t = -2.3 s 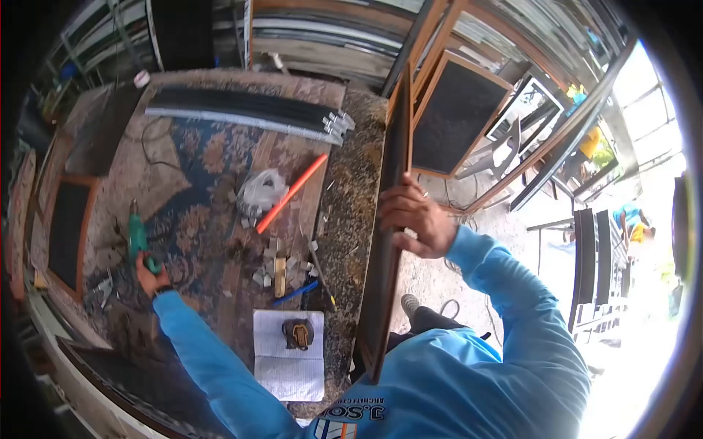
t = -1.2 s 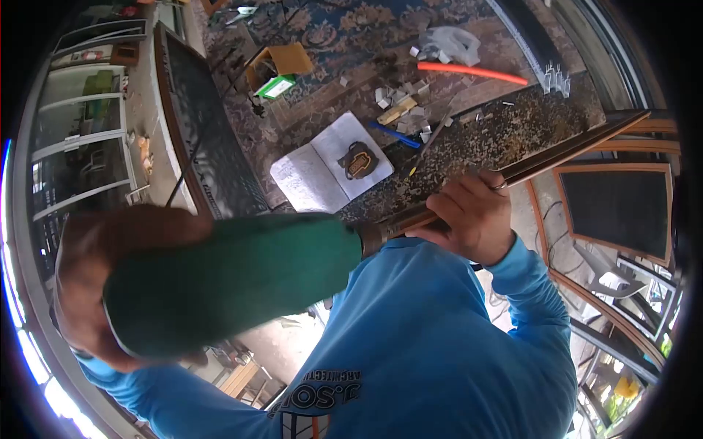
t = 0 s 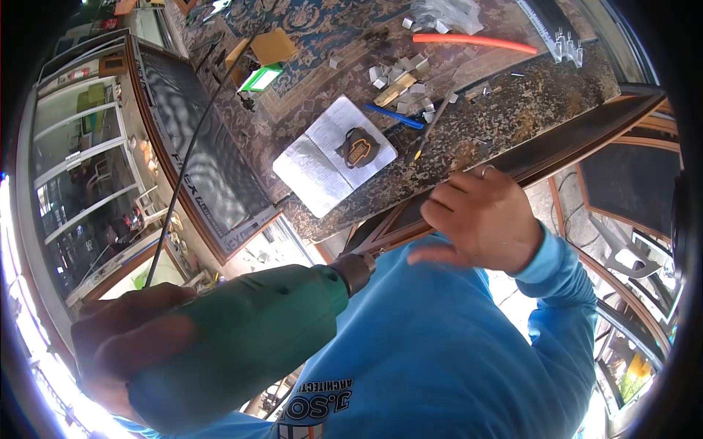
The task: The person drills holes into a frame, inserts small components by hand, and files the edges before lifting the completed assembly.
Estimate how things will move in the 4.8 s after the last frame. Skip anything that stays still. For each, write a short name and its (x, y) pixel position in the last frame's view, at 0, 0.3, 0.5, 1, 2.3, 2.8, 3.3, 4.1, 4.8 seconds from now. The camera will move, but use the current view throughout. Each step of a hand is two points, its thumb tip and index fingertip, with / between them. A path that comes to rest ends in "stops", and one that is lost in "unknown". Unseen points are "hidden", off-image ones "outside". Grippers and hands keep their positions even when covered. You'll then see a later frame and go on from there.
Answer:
green electric drill: (236, 335) (257, 328) (265, 325) (279, 312) (281, 327) (296, 331) (287, 319) (322, 321) (304, 315)
left hand: (236, 404)/(181, 324) (260, 389)/(194, 297) (260, 378)/(203, 303) (256, 361)/(244, 273) (273, 373)/(240, 293) (281, 368)/(251, 298) (290, 403)/(244, 284) (309, 433)/(267, 312) (276, 419)/(266, 293)
right hand: (420, 251)/(448, 221) (417, 240)/(450, 217) (416, 239)/(449, 218) (416, 230)/(436, 226) (404, 243)/(427, 228) (413, 234)/(430, 227) (417, 229)/(432, 228) (416, 232)/(433, 225) (409, 241)/(434, 223)

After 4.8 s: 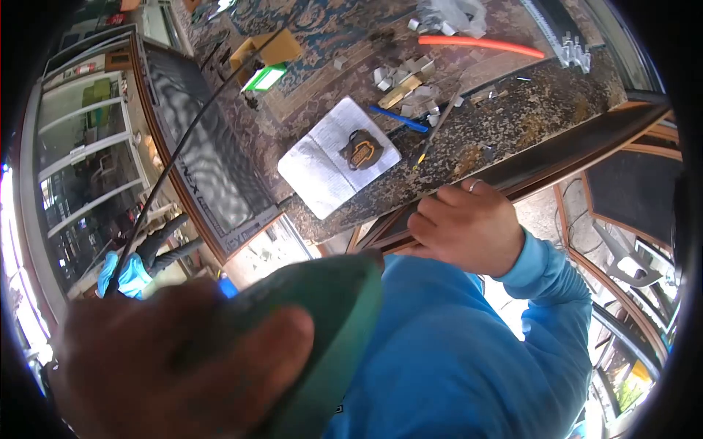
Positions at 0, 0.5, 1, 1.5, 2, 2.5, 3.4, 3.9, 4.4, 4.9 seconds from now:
green electric drill: (297, 324) (62, 182) (247, 106) (270, 55) (307, 27) (311, 31) stops
brown-framed mesh screen: (516, 179) (506, 175) (494, 207) (507, 182) (515, 179) stops
small dark insert piece: hidden hidden hidden hidden hidden hidden (331, 81) (332, 107) (628, 129) (633, 239)
right hand: (409, 248)/(434, 230) (413, 248)/(444, 229) (441, 208)/(441, 210) (423, 246)/(434, 213) (492, 271)/(535, 208) (442, 52)/(439, 48) (341, 77)/(333, 61) (343, 110)/(343, 96) (634, 141)/(626, 110) (635, 250)/(633, 230)

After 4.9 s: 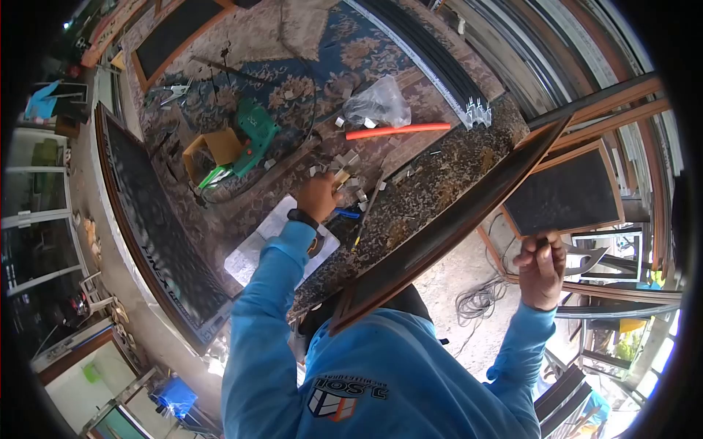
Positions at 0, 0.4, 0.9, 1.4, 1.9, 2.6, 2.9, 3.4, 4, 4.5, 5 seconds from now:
brown-framed mesh screen: (445, 236) (445, 236) (445, 236) (445, 236) (445, 236) (445, 236) (445, 236) (445, 236) (417, 249) (417, 265) (413, 266)
wooden-handled flat blade: (341, 178) (319, 175) (391, 250) (398, 250) (386, 245) (389, 239) (403, 231) (301, 159) (290, 189) stops
small dark insert piece: (542, 241) (483, 198) (436, 242) (445, 280) (453, 298) (452, 297) (452, 290) (407, 256) (345, 324) (349, 319) hidden
left hand: (336, 192)/(331, 180) (313, 192)/(311, 169) (378, 310)/(368, 295) (389, 321)/(387, 306) (392, 354)/(385, 325) (395, 362)/(391, 335) (404, 338)/(398, 321) (311, 188)/(303, 172) (340, 331)/(340, 322) (344, 325)/(344, 316) (354, 319)/(356, 311)
right hand: (545, 247)/(540, 235) (488, 201)/(478, 187) (445, 247)/(420, 225) (451, 290)/(425, 263) (459, 304)/(440, 288) (458, 305)/(442, 286) (457, 297)/(440, 278) (420, 276)/(420, 257) (429, 290)/(426, 253) (424, 269)/(414, 253) (422, 264)/(417, 256)

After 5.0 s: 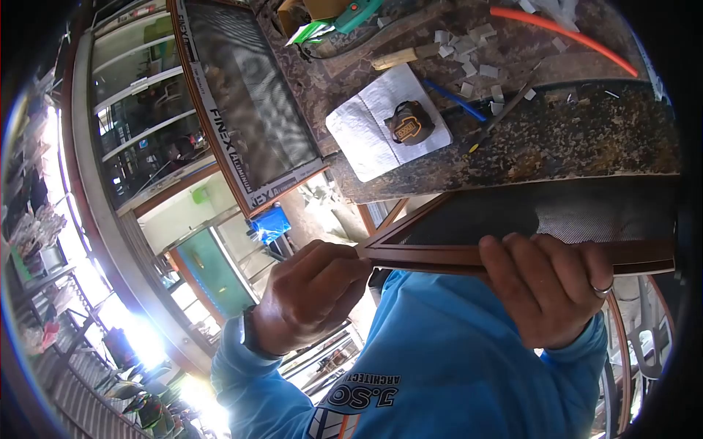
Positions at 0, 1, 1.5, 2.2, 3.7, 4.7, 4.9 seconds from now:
left hand: (368, 269)/(367, 266) (355, 269)/(358, 263) (345, 275)/(345, 264) (358, 268)/(358, 260) (341, 274)/(358, 259) (352, 267)/(360, 259) (347, 260)/(352, 247)
right hand: (495, 263)/(496, 248) (484, 264)/(486, 245) (483, 266)/(485, 244) (481, 264)/(483, 246) (469, 259)/(468, 243) stops

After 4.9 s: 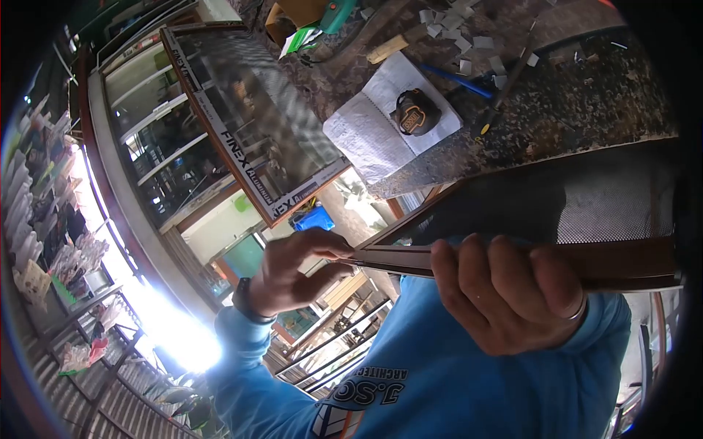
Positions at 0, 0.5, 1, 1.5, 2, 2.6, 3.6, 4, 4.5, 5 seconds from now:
brown-framed mesh screen: (522, 217) (520, 212) (525, 211) (521, 213) (524, 213) (473, 230) (385, 260) (371, 260) (379, 259) (449, 262)
small dark insert piece: hidden hidden hidden hidden hidden hidden hidden hidden (320, 257) (339, 276)
left hand: (348, 265)/(351, 253) (348, 272)/(363, 262) (345, 276)/(353, 268) (351, 267)/(349, 256) (350, 275)/(352, 264) (345, 272)/(343, 261) (347, 269)/(338, 264) (346, 259)/(335, 262) (325, 258)/(311, 258) (342, 276)/(326, 279)
right hand: (459, 259)/(455, 241) (448, 256)/(447, 241) (449, 260)/(450, 243) (444, 259)/(445, 243) (451, 258)/(450, 242) (465, 266)/(453, 245) (350, 273)/(363, 260) (368, 266)/(368, 256) (371, 269)/(368, 260) (452, 288)/(443, 232)

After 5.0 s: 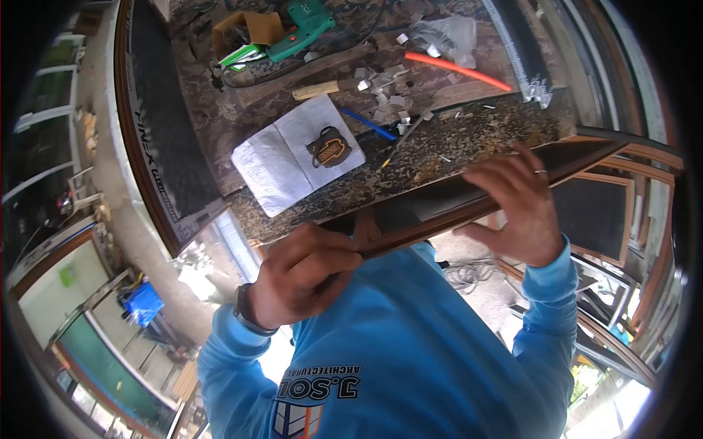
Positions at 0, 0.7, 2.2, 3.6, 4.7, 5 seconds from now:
brown-framed mesh screen: (467, 200) (487, 181) (493, 178) (489, 178) stops
small dark insert piece: (360, 257) (390, 245) hidden hidden hidden hidden
left hand: (350, 266)/(355, 259) (386, 255)/(395, 249) (391, 240)/(400, 225) (381, 241)/(397, 232) (385, 238)/(396, 231) (385, 237)/(392, 230)
right hand: (461, 228)/(472, 174) (489, 196)/(493, 190) (481, 194)/(487, 197) (480, 189)/(485, 195) (478, 191)/(482, 194) (476, 196)/(480, 199)

